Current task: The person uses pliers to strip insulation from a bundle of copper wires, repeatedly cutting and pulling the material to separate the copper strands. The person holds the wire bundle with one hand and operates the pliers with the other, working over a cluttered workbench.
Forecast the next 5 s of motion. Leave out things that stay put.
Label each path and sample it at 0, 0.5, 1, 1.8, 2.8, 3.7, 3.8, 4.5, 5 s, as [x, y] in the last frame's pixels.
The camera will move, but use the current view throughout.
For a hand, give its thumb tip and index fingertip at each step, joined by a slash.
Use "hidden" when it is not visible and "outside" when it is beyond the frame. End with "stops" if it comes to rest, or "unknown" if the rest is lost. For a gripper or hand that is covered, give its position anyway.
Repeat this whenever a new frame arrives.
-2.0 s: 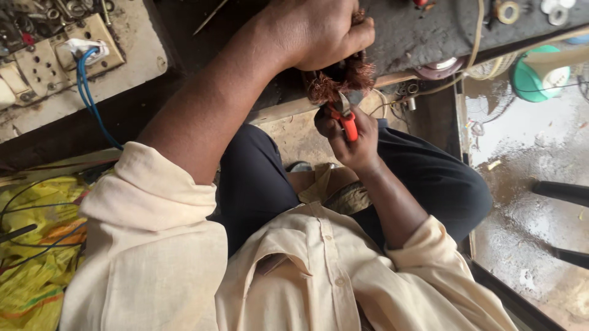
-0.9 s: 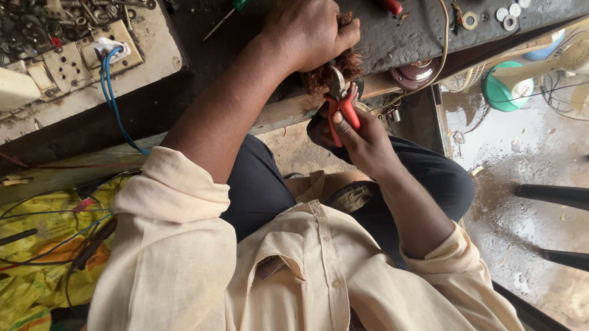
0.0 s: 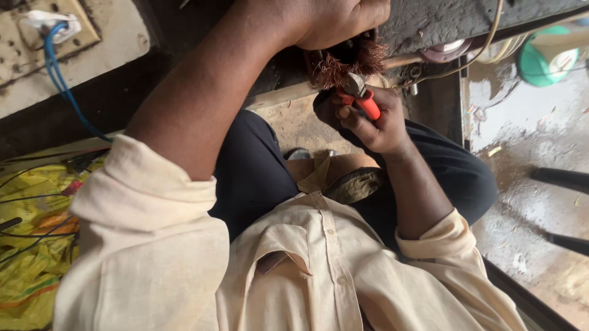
motor stator with copper wire bundle: [344, 48] [345, 25] [340, 11] outside [337, 22] [345, 8] [341, 4] outside [336, 5]
red-handled cutting pliers: [360, 97] [340, 100] [419, 79] outside stops
left hand: [372, 6]/[359, 11] outside outside [332, 56]/[334, 14] [323, 41]/[326, 40] [339, 53]/[336, 28] [340, 44]/[334, 33] [313, 31]/[316, 10] [319, 38]/[322, 5]
right hand: [343, 111]/[342, 102] [317, 110]/[315, 95] [398, 111]/[423, 79] [348, 58]/[372, 14] [341, 61]/[347, 42] [358, 53]/[369, 33] [356, 54]/[365, 28] [361, 43]/[367, 14] [354, 48]/[349, 27]

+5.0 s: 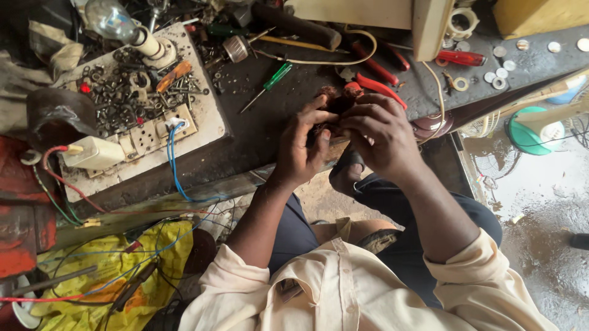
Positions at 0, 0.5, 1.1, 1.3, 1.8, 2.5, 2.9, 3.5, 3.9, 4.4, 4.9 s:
motor stator with copper wire bundle: [333, 112] [338, 111] [339, 114] [338, 109] [284, 88] [292, 89] [296, 91] [312, 97] [315, 97] [316, 95] [329, 108]
left hand: [326, 130]/[325, 113] [329, 131]/[329, 116] [345, 144]/[318, 80] [348, 139]/[314, 78] [251, 88]/[298, 84] [254, 88]/[305, 90] [261, 88]/[309, 89] [282, 95]/[312, 77] [281, 92]/[315, 84] [290, 96]/[317, 86] [339, 141]/[307, 81]
right hand: [349, 133]/[342, 122] [359, 122]/[361, 114] [360, 153]/[380, 127] [359, 158]/[371, 134] [356, 160]/[361, 141] [356, 159]/[355, 149] [356, 157]/[359, 148] [325, 110]/[342, 79] [348, 105]/[346, 97] [355, 104]/[354, 99] [358, 109]/[357, 97]

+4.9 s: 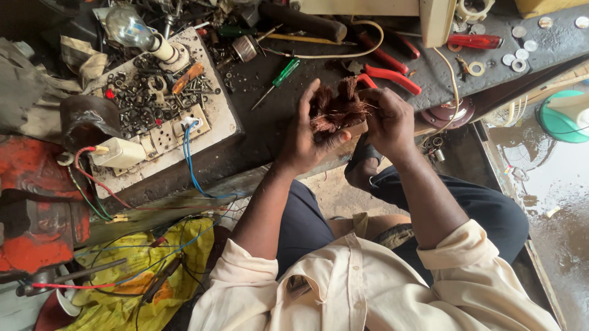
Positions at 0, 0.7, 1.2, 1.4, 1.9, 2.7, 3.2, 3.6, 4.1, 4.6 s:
red-handled cutting pliers: [379, 76] [379, 76] [379, 76] [379, 76] [379, 76] [379, 83] [383, 105] [385, 125] [362, 180] [361, 186]
left hand: [348, 138]/[315, 82] [352, 136]/[313, 87] [348, 138]/[337, 107] [345, 136]/[341, 118] [346, 135]/[344, 125] [347, 136]/[339, 120] stops
right hand: [366, 108]/[365, 96] [379, 106]/[369, 91] [360, 122]/[363, 105] [361, 114]/[362, 102] [366, 111]/[367, 109] [379, 112]/[398, 72] [379, 138]/[399, 99] [389, 154]/[395, 117] [368, 198]/[356, 180] [359, 204]/[354, 181]

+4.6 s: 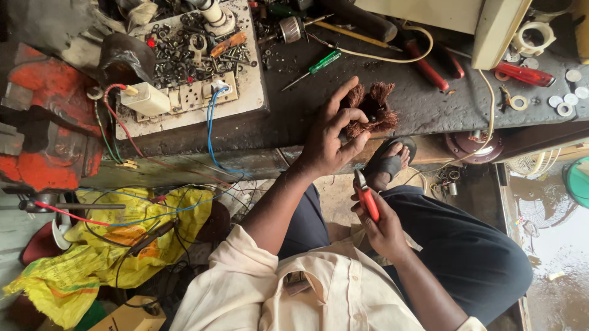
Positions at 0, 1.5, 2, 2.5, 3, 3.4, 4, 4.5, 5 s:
motor stator with copper wire bundle: [371, 109] [369, 109] [371, 107] [370, 117] [370, 120] [370, 114] [371, 124] [378, 134] [373, 137]
red-handled cutting pliers: [366, 195] [373, 172] [384, 157] [400, 163] [400, 162] [389, 158] [382, 164] [381, 171] [376, 180]
left hand: [366, 134]/[362, 121] [364, 134]/[364, 121] [363, 131]/[366, 124] [370, 144]/[366, 138] [369, 142]/[365, 138] [364, 135]/[365, 125] [373, 104]/[371, 68] [422, 114]/[379, 114] [408, 105]/[372, 114]
right hand: [360, 212]/[360, 188] [373, 196]/[370, 174] [385, 179]/[379, 164] [414, 177]/[405, 167] [407, 170]/[402, 171] [388, 173]/[379, 169] [373, 180]/[370, 176] [368, 186]/[364, 178] [364, 184]/[363, 176]

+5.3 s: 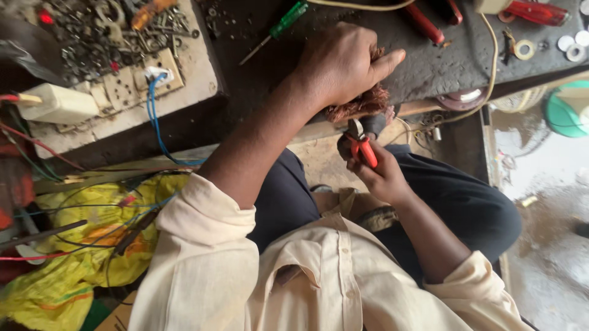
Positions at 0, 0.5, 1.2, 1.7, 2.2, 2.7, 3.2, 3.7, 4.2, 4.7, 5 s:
motor stator with copper wire bundle: [363, 94] [366, 106] [371, 101] [372, 103] [360, 96] [358, 100] [355, 94] [360, 91] [363, 93] [354, 104] [351, 115]
red-handled cutting pliers: [362, 147] [364, 165] [371, 141] [372, 142] [369, 143] [366, 141] [363, 135] [370, 138] [373, 130] [363, 136] [362, 144]
left hand: [401, 57]/[362, 64] [398, 65]/[367, 48] [398, 61]/[377, 47] [400, 62]/[378, 46] [390, 58]/[355, 64] [387, 59]/[357, 73] [388, 59]/[361, 64] [388, 48]/[363, 54] [400, 54]/[359, 60] [385, 65]/[360, 71] [379, 70]/[355, 77]
right hand: [355, 167]/[350, 149] [364, 191]/[358, 173] [368, 166]/[364, 149] [364, 157]/[361, 160] [358, 163]/[354, 152] [355, 151]/[352, 136] [355, 153]/[355, 143] [367, 162]/[365, 152] [361, 144]/[356, 144] [355, 152]/[352, 143] [360, 158]/[353, 149]

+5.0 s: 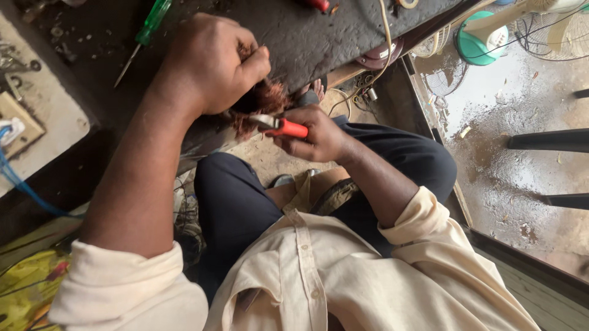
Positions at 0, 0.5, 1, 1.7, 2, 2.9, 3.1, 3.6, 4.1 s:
motor stator with copper wire bundle: [256, 101] [240, 88] [246, 79] [245, 68] [244, 70] [232, 75] [233, 73] [237, 74] [239, 73]
red-handled cutting pliers: [281, 127] [265, 121] [276, 125] [287, 111] [287, 120] [278, 89] [276, 73] [308, 28] [305, 134]
left hand: [264, 47]/[244, 61] [255, 34]/[241, 44] [274, 39]/[239, 34] [251, 107]/[243, 89] [247, 108]/[242, 94] [245, 104]/[231, 91] [241, 106]/[232, 94] [241, 107]/[233, 86] [250, 108]/[236, 90]
right hand: [283, 142]/[274, 135] [262, 143]/[249, 130] [291, 131]/[257, 135] [308, 115]/[268, 125] [305, 135]/[264, 133] [256, 103]/[271, 58] [254, 87]/[261, 45] [285, 67]/[282, 38] [294, 143]/[292, 136]

